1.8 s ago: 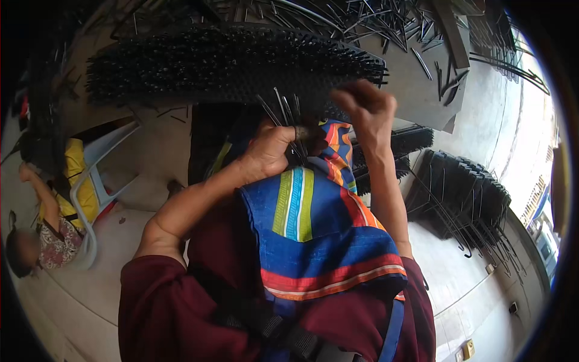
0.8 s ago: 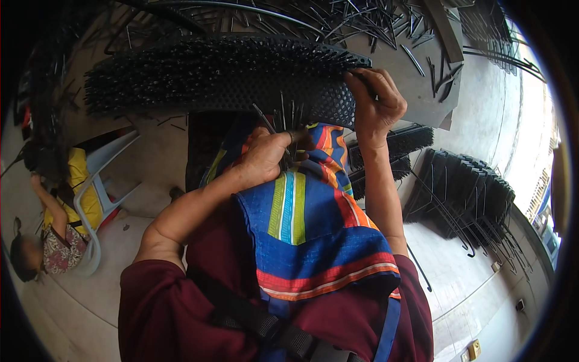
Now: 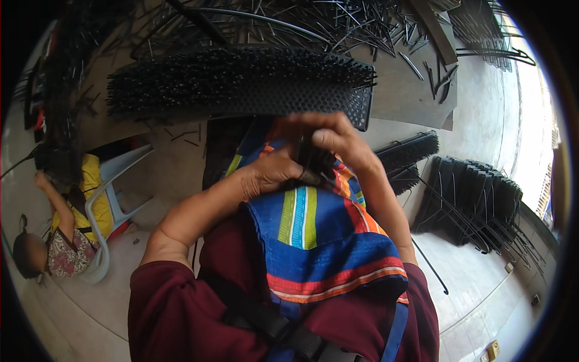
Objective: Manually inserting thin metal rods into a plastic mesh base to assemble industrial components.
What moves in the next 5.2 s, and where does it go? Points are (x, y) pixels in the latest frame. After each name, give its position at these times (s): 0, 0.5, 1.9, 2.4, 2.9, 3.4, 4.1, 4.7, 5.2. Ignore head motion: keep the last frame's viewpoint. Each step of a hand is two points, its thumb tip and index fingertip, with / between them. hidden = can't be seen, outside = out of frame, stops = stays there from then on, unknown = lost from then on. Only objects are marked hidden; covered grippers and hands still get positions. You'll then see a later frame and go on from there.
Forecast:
bundle of thin black metal rods: (306, 154) (283, 128) (278, 129) (276, 129) (258, 130) (256, 124) (257, 130) (258, 128) (260, 125)
left hand: (323, 181)/(335, 158) (294, 137)/(299, 129) (289, 130)/(294, 127) (287, 129)/(292, 126) (268, 133)/(275, 128) (271, 131)/(275, 126) (274, 132)/(278, 124) (270, 128)/(276, 122) (273, 134)/(277, 127)
right hand: (313, 140)/(290, 121) (311, 122)/(313, 119) (326, 81)/(330, 74) (315, 97)/(319, 89) (292, 91)/(293, 86) (265, 80)/(266, 75) (276, 120)/(279, 118) (279, 119)/(282, 119) (294, 75)/(298, 70)

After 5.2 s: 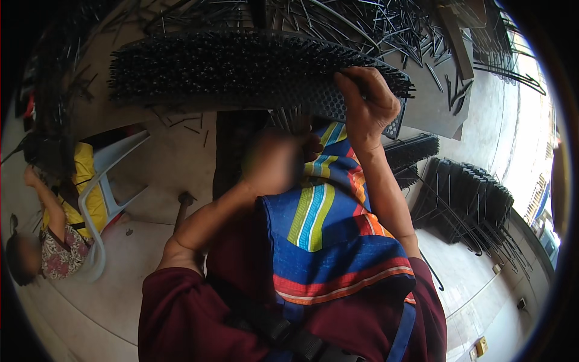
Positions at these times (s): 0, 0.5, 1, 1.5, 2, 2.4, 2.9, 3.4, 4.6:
bundle of thin black metal rods: (291, 123) (294, 121) (297, 124) (297, 124) (299, 122) (298, 123) (302, 128) (304, 126) (303, 122)
left hand: (306, 134)/(309, 127) (311, 137)/(313, 126) (313, 136)/(315, 130) (310, 131)/(315, 125) (312, 132)/(316, 126) (309, 131)/(314, 123) (311, 133)/(314, 124) (318, 141)/(323, 128) (321, 140)/(321, 125)
right hand: (342, 78)/(348, 74) (340, 80)/(345, 75) (325, 79)/(328, 73) (329, 112)/(329, 113) (342, 85)/(347, 79) (339, 87)/(340, 79) (332, 87)/(326, 74) (323, 126)/(329, 130) (355, 90)/(358, 86)

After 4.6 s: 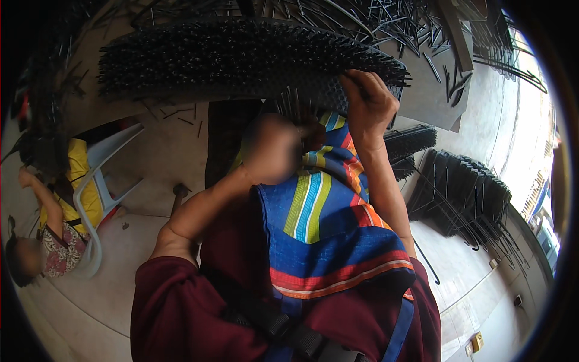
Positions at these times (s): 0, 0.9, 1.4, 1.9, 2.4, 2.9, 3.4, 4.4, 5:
bundle of thin black metal rods: (293, 110) (288, 117) (279, 115) (279, 113) (277, 116) (311, 123) (294, 138) (291, 126) (288, 130)
left hand: (312, 128)/(313, 113) (306, 128)/(309, 115) (287, 116)/(293, 111) (291, 119)/(294, 110) (292, 124)/(294, 110) (318, 139)/(326, 126) (312, 138)/(314, 130) (306, 134)/(308, 122) (304, 128)/(307, 124)
right hand: (347, 77)/(350, 73) (325, 97)/(330, 94) (319, 61)/(325, 59) (294, 66)/(296, 59) (298, 79)/(296, 69) (335, 112)/(335, 112) (348, 94)/(352, 90) (320, 96)/(324, 88) (344, 88)/(350, 84)

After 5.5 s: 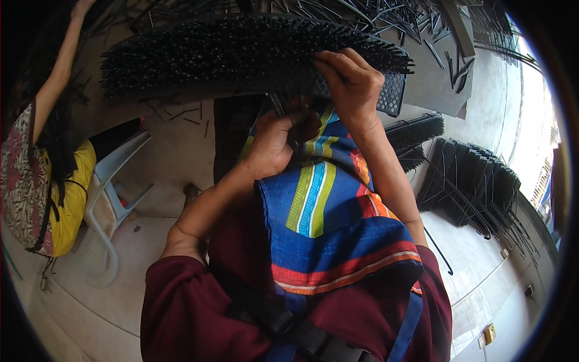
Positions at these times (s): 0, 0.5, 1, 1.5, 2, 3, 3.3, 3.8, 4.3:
bundle of thin black metal rods: (284, 114) (287, 111) (294, 108) (306, 93) (308, 99) (334, 103) (325, 98) (343, 97) (345, 97)
left hand: (303, 109)/(305, 101) (306, 116)/(306, 106) (320, 114)/(321, 103) (318, 96)/(323, 94) (326, 94)/(332, 94) (343, 107)/(353, 103) (336, 99)/(344, 95) (351, 97)/(359, 98) (351, 98)/(357, 98)
right hand: (321, 64)/(320, 56) (329, 73)/(328, 64) (323, 98)/(325, 99) (364, 57)/(366, 57) (365, 39)/(371, 36) (351, 81)/(354, 85) (391, 57)/(396, 55) (390, 50)/(396, 45) (390, 51)/(395, 45)

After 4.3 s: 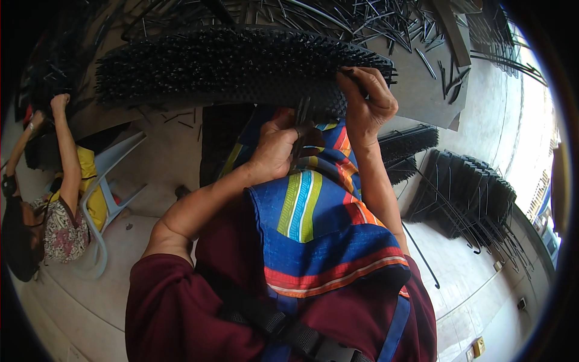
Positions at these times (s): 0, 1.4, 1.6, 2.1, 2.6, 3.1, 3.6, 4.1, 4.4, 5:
bundle of thin black metal rods: (301, 121) (303, 118) (309, 118) (311, 118) (321, 119) (313, 117) (328, 119) (338, 117) (339, 114) (341, 111)
left hand: (307, 122)/(313, 120) (306, 121)/(315, 120) (311, 121)/(320, 122) (318, 123)/(326, 122) (325, 129)/(336, 125) (317, 121)/(329, 121) (326, 119)/(340, 123) (339, 119)/(352, 121) stops
right hand: (342, 77)/(347, 72) (363, 82)/(368, 80) (362, 82)/(368, 79) (350, 80)/(354, 76) (330, 108)/(332, 107) (358, 103)/(357, 101) (390, 89)/(397, 88) (386, 87)/(392, 85) (371, 95)/(377, 90) (364, 84)/(368, 80)

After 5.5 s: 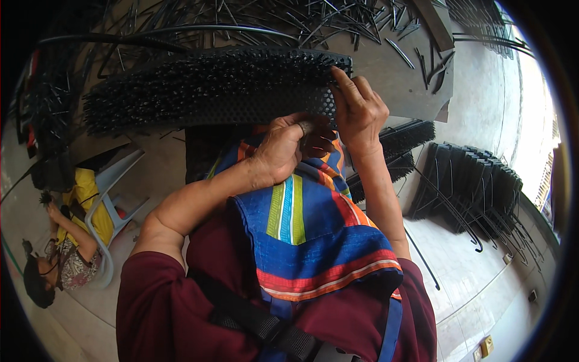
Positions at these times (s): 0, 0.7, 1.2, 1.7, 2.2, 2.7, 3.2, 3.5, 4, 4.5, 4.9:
bundle of thin black metal rods: (313, 118) (341, 109) hidden hidden hidden hidden hidden hidden hidden hidden hidden
pile of loose black metal rods: (303, 15) (303, 15) (303, 15) (303, 15) (303, 15) outside hidden outside outside outside outside
left hand: (314, 122)/(328, 120) (330, 122)/(339, 123) (321, 122)/(332, 119) (105, 101)/(132, 88) outside (196, 3)/outside outside outside (208, 15)/outside (208, 18)/outside (202, 13)/outside
right hand: (337, 86)/(337, 69) (361, 101)/(361, 100) (341, 92)/(347, 86) (360, 76)/(364, 71) (363, 4)/(374, 8) outside outside outside outside (294, 16)/outside (295, 11)/outside

